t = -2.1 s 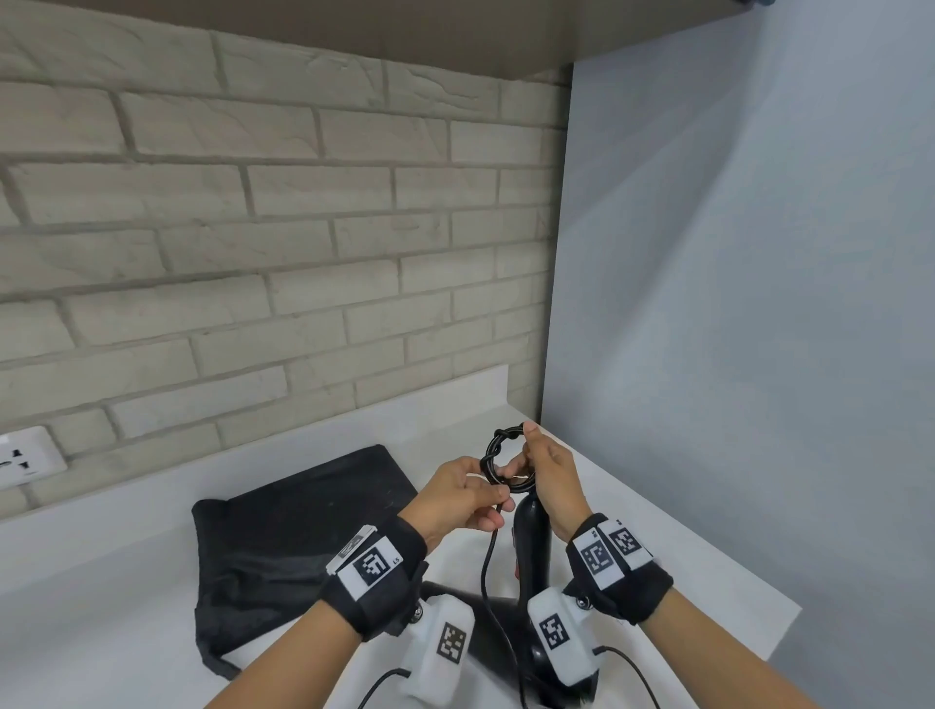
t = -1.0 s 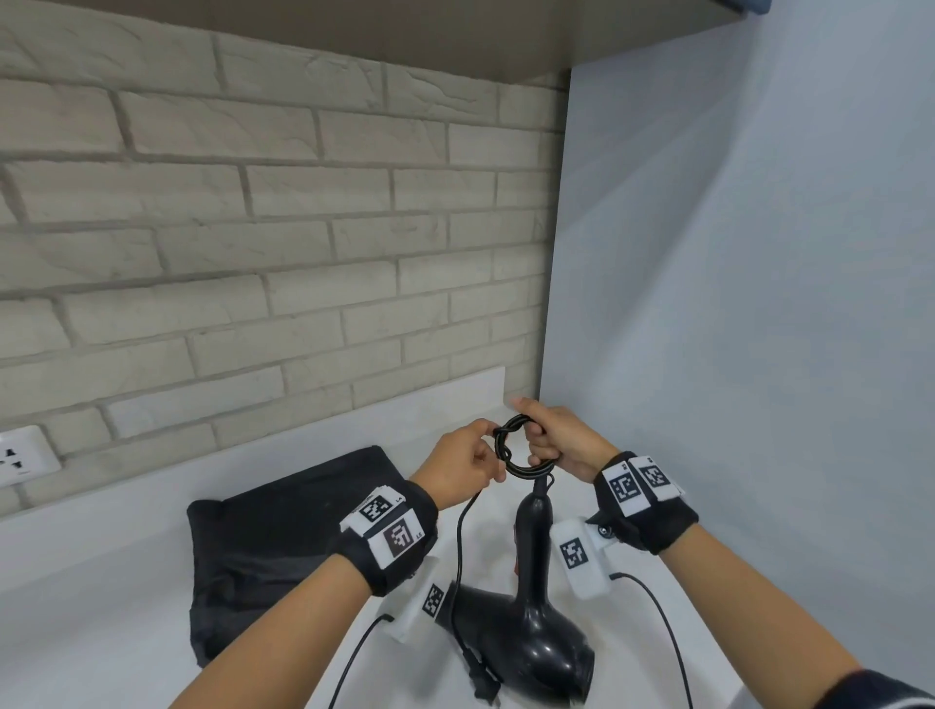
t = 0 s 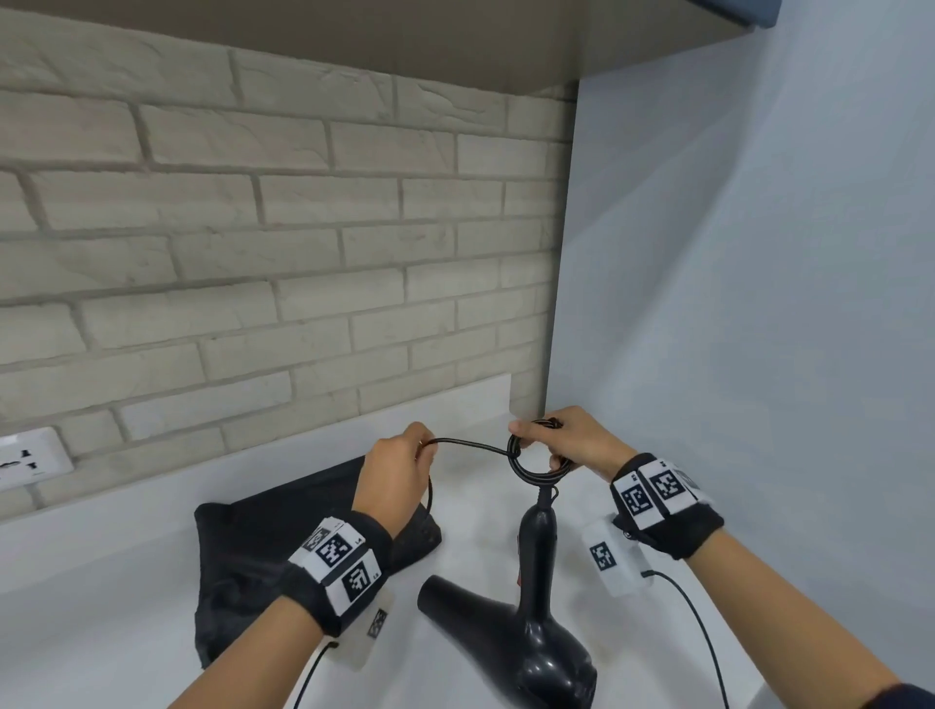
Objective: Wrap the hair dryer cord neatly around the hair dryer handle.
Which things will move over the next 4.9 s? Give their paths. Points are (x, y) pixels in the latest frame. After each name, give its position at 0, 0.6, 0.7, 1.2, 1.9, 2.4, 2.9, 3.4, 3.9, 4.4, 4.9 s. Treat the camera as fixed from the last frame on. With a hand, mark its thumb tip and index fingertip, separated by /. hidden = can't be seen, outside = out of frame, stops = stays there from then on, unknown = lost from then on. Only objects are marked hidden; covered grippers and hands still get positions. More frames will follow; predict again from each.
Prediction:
black hair dryer with cord: (532, 617) (535, 615) (536, 613) (530, 614) (529, 615) (523, 616) (518, 625) (509, 626) (510, 628) (512, 631) (519, 627)
left hand: (432, 441)/(430, 443) (427, 530)/(418, 555) (419, 524)/(417, 546) (466, 474)/(477, 478) (500, 455)/(519, 460) (510, 503)/(519, 501) (521, 539)/(507, 552) (478, 559)/(467, 570) (491, 446)/(485, 468) (486, 452)/(497, 457) (487, 454)/(497, 460)
right hand: (510, 418)/(519, 442) (528, 412)/(534, 437) (528, 411)/(534, 434) (510, 412)/(510, 431) (496, 414)/(503, 437) (511, 405)/(512, 423) (503, 406)/(512, 430) (491, 408)/(498, 430) (482, 411)/(490, 437) (480, 414)/(488, 444) (509, 438)/(500, 471)

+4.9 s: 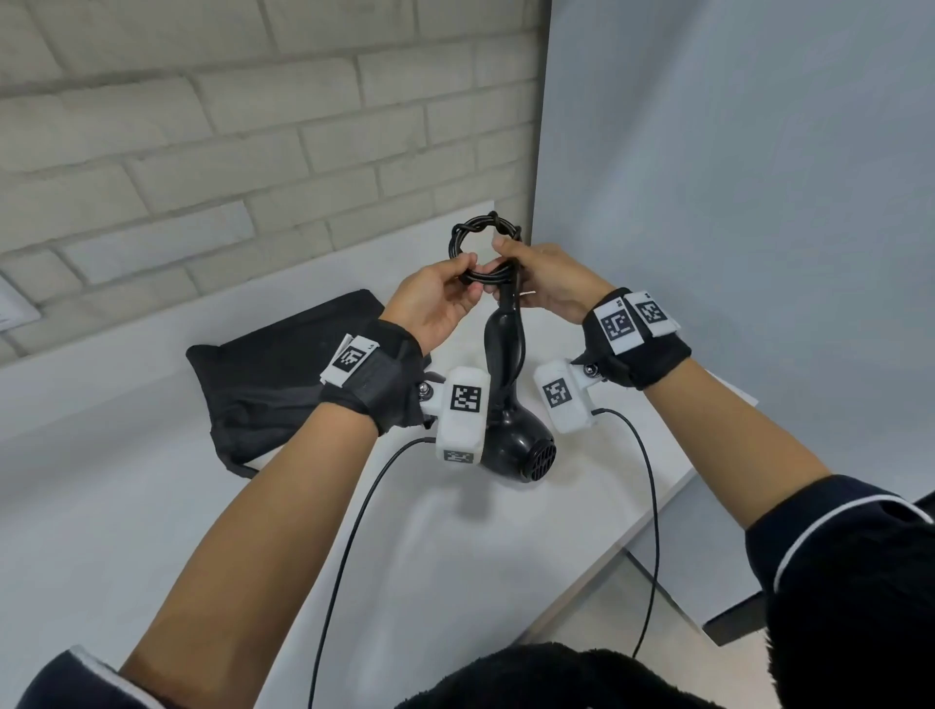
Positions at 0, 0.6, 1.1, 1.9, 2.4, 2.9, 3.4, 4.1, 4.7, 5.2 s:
left hand: (467, 257)/(477, 260) (463, 265)/(468, 270) (470, 260)/(472, 266) (474, 269)/(478, 273) (479, 274)/(476, 276) (474, 281)/(479, 280) (459, 275)/(465, 277) (461, 271)/(466, 275) (476, 271)/(471, 279) (468, 274)/(462, 282)
right hand: (489, 239)/(481, 274) (490, 233)/(478, 269) (505, 226)/(488, 264) (549, 292)/(554, 298) (527, 264)/(507, 268) (540, 259)/(527, 252) (528, 281)/(510, 284) (495, 248)/(485, 203) (456, 199)/(454, 188) (552, 145)/(541, 160)

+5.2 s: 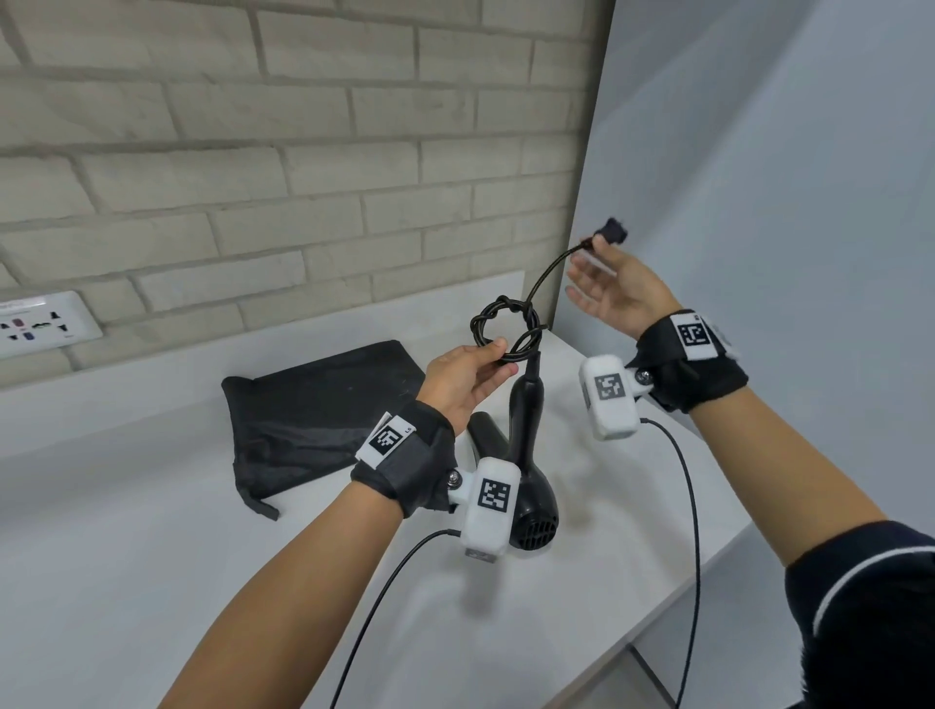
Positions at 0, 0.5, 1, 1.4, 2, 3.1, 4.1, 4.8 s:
black hair dryer with cord: (523, 465) (527, 461) (520, 457) (518, 459) (515, 456) (504, 467) (514, 460) (511, 455)
left hand: (506, 342)/(500, 349) (518, 337)/(504, 345) (495, 344)/(502, 340) (503, 339)/(499, 341) (499, 332)/(496, 336) (483, 297)/(486, 303) (480, 280)/(485, 289) (432, 313)/(425, 309)
right hand: (593, 237)/(582, 249) (530, 322)/(525, 345) (538, 333)/(524, 338) (534, 329)/(522, 344) (527, 330)/(504, 336) (507, 326)/(484, 332) (482, 304)/(481, 337) (492, 293)/(501, 330)

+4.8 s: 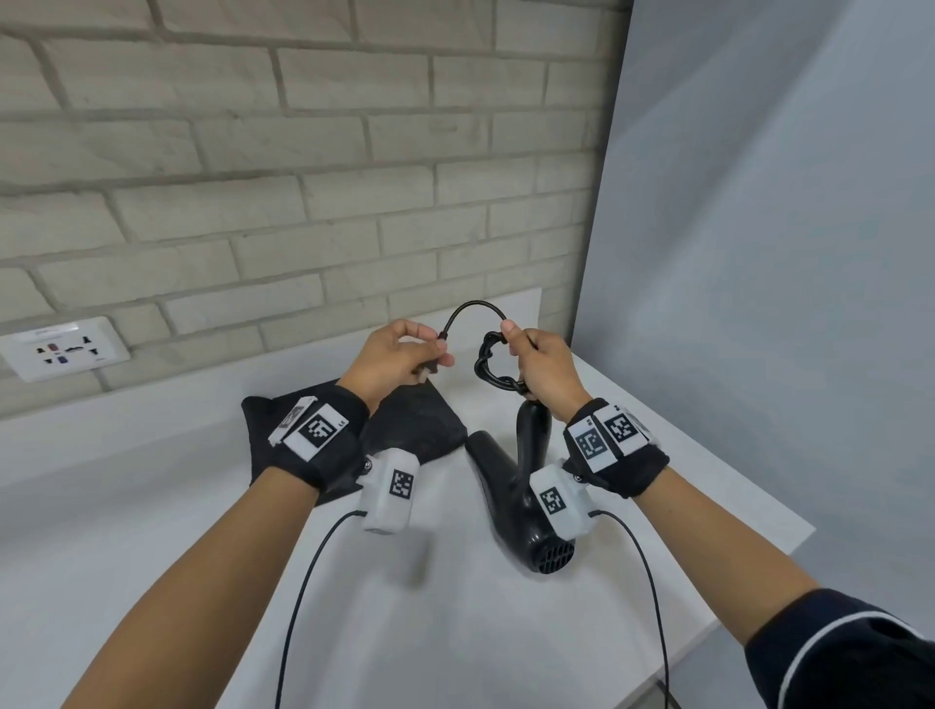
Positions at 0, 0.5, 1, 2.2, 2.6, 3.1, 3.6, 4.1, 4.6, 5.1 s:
left hand: (443, 339)/(436, 335) (475, 335)/(471, 334) (476, 342)/(488, 347) (454, 369)/(476, 364) (469, 367)/(478, 366) (476, 339)/(478, 340) (473, 333)/(474, 326) (461, 329)/(464, 337) (450, 342)/(454, 340) (477, 341)/(480, 347)
right hand: (504, 318)/(513, 356) (502, 319)/(505, 358) (499, 320)/(500, 357) (505, 321)/(497, 321) (501, 328)/(486, 327) (495, 326)/(484, 326) (498, 310)/(499, 341) (501, 308)/(495, 339) (494, 307)/(491, 341) (497, 308)/(498, 328)

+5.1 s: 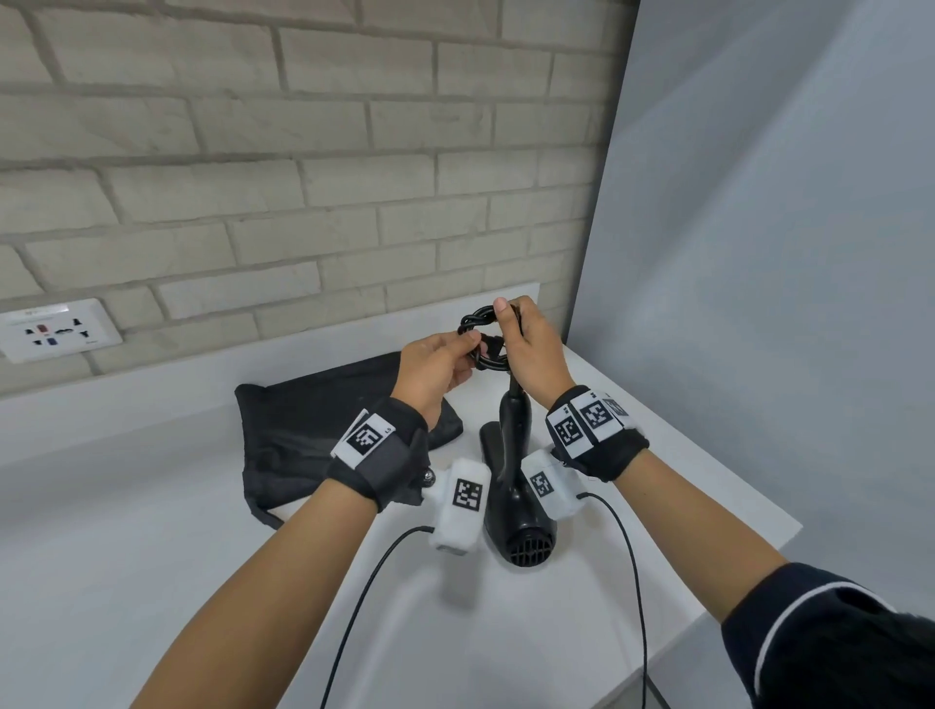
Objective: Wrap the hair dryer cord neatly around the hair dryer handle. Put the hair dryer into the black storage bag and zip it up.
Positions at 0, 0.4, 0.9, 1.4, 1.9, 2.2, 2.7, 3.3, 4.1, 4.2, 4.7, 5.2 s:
black hair dryer with cord: (513, 482) (511, 483) (510, 482) (509, 481) (509, 482) (507, 481) (512, 485) (523, 487) (507, 521) (502, 521) (429, 581) (418, 590)
left hand: (477, 333)/(479, 339) (471, 329)/(472, 334) (473, 321)/(469, 329) (471, 325)/(460, 331) (478, 338)/(491, 344) (475, 342)/(485, 351) (466, 345)/(467, 350) (506, 382)/(498, 364) (517, 517)/(496, 442) (502, 583)/(485, 483) (423, 663)/(415, 555) (404, 655)/(395, 538)
right hand: (498, 300)/(498, 320) (497, 325)/(487, 347) (502, 326)/(485, 339) (499, 328)/(479, 339) (505, 323)/(485, 333) (502, 319)/(486, 336) (523, 329)/(479, 363) (510, 423)/(523, 413) (533, 396)/(527, 402) (534, 402)/(528, 409) (472, 471)/(479, 482) (464, 487)/(498, 483)

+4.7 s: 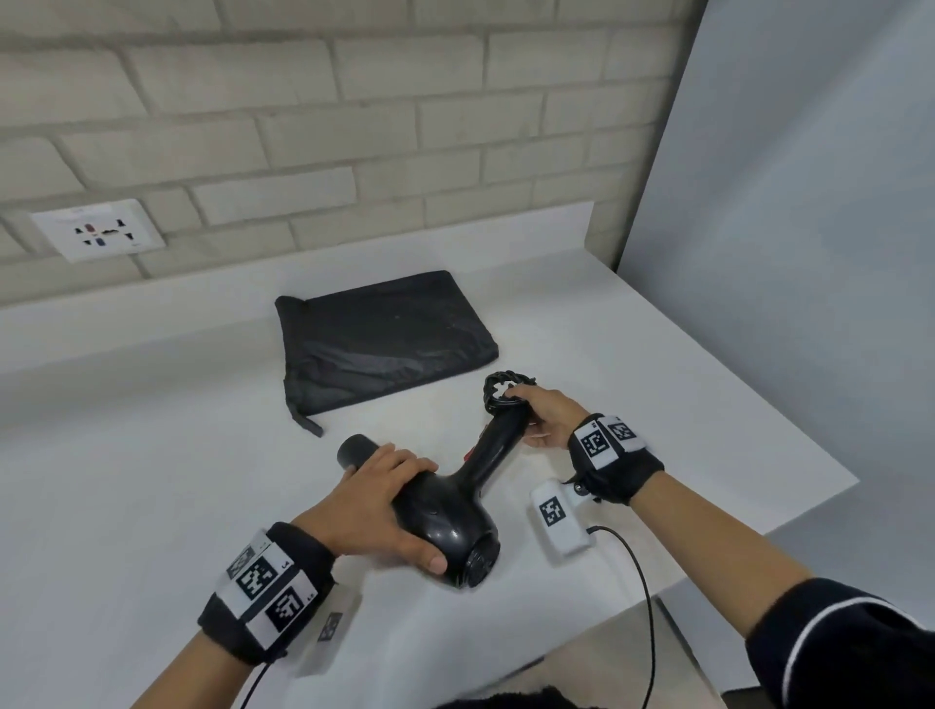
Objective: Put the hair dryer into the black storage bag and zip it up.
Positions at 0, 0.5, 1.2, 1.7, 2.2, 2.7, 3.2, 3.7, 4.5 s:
black hair dryer with cord: (456, 494) (445, 502) (436, 508) stops
black storage bag: (383, 339) (383, 339) (383, 339) (366, 320) (367, 300) (377, 301) (380, 303) (350, 304) (327, 328)
left hand: (445, 566)/(443, 470) (428, 558)/(425, 453) (295, 402)/(298, 391) (304, 423)/(309, 405) (296, 341)/(294, 344) (282, 336)/(293, 329) (290, 339)/(296, 333) (247, 340)/(266, 332) (342, 386)/(332, 384)
right hand: (505, 396)/(511, 408) (496, 411)/(530, 410) (452, 356)/(449, 344) (415, 377)/(413, 375) (335, 345)/(353, 345) (301, 351)/(334, 339) (319, 352)/(322, 349) (349, 338)/(359, 344) (384, 332)/(396, 336)

